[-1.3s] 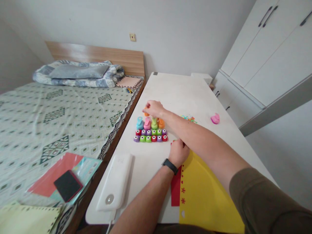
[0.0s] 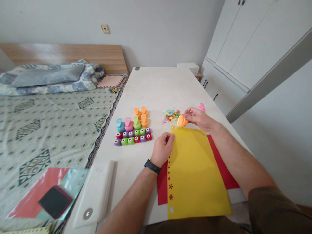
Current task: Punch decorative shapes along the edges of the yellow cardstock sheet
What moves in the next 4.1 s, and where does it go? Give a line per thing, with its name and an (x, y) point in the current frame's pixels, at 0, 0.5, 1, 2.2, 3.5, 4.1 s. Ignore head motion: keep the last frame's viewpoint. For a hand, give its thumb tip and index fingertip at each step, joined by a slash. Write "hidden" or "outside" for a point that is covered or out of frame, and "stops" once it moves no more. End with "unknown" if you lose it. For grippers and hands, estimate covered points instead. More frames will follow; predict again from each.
orange craft punch: (182, 121) (183, 120) (181, 126) stops
right hand: (185, 116)/(185, 115) (186, 116)/(187, 115) (182, 123)/(183, 121) (181, 124)/(187, 121) (180, 124)/(189, 120) (180, 123)/(190, 120)

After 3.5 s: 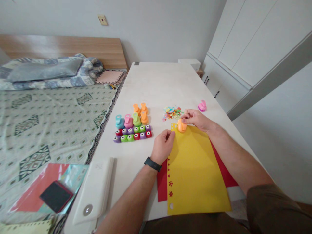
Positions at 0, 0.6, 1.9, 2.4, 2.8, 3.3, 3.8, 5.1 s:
orange craft punch: (182, 125) (182, 124) (190, 109) (190, 108) (198, 106) (205, 106) (218, 100) (208, 105)
right hand: (181, 122)/(191, 118) (181, 120)/(191, 117) (188, 107)/(195, 106) (194, 102)/(197, 104) (201, 101)/(201, 102) (205, 101)/(202, 101) (218, 95)/(216, 96) (199, 89)/(202, 88)

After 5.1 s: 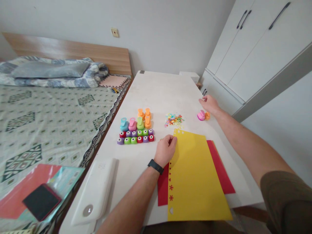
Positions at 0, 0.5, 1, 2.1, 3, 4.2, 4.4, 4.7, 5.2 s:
orange craft punch: (141, 113) (141, 113) (140, 115) (188, 122) (188, 130) (187, 132) (188, 131) (188, 129) (197, 117)
yellow cardstock sheet: (195, 174) (196, 174) (192, 184) (195, 172) stops
right hand: (200, 100)/(202, 99) (165, 104)/(167, 101) (136, 112)/(144, 109) (191, 119)/(193, 118) (189, 128)/(185, 127) (187, 130)/(185, 127) (187, 129)/(186, 127) (188, 128)/(185, 126) (199, 114)/(198, 112)

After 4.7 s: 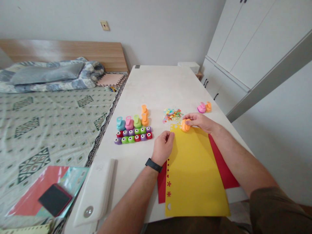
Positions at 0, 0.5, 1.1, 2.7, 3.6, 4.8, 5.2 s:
orange craft punch: (185, 125) (195, 111) (200, 108) hidden (213, 107) stops
orange craft punch: (144, 109) (144, 109) (144, 109) (144, 109) (144, 109) (143, 110) (149, 103)
right hand: (185, 123)/(183, 121) (197, 107)/(196, 105) (202, 102)/(200, 104) unknown

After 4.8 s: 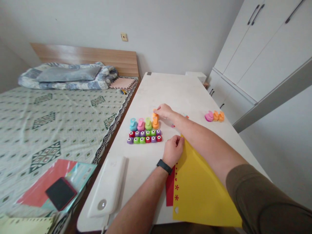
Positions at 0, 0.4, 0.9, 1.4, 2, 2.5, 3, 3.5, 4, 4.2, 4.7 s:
orange craft punch: (156, 114) (162, 107) (200, 121) (202, 131) (200, 134) (199, 134) (200, 134) (200, 134) (200, 134) (201, 134) (204, 126)
right hand: (153, 113)/(155, 113) (160, 107)/(164, 107) (203, 122)/(200, 116) (204, 131)/(200, 126) (200, 135)/(196, 129) (198, 135)/(195, 129) (197, 135)/(195, 129) (198, 134)/(195, 130) (198, 133)/(197, 130) (198, 132)/(198, 130) (203, 125)/(202, 123)

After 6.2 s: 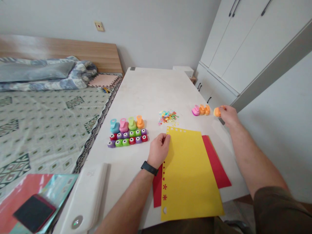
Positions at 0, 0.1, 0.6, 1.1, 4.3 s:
orange craft punch: hidden (217, 112) (212, 112) (211, 112) hidden

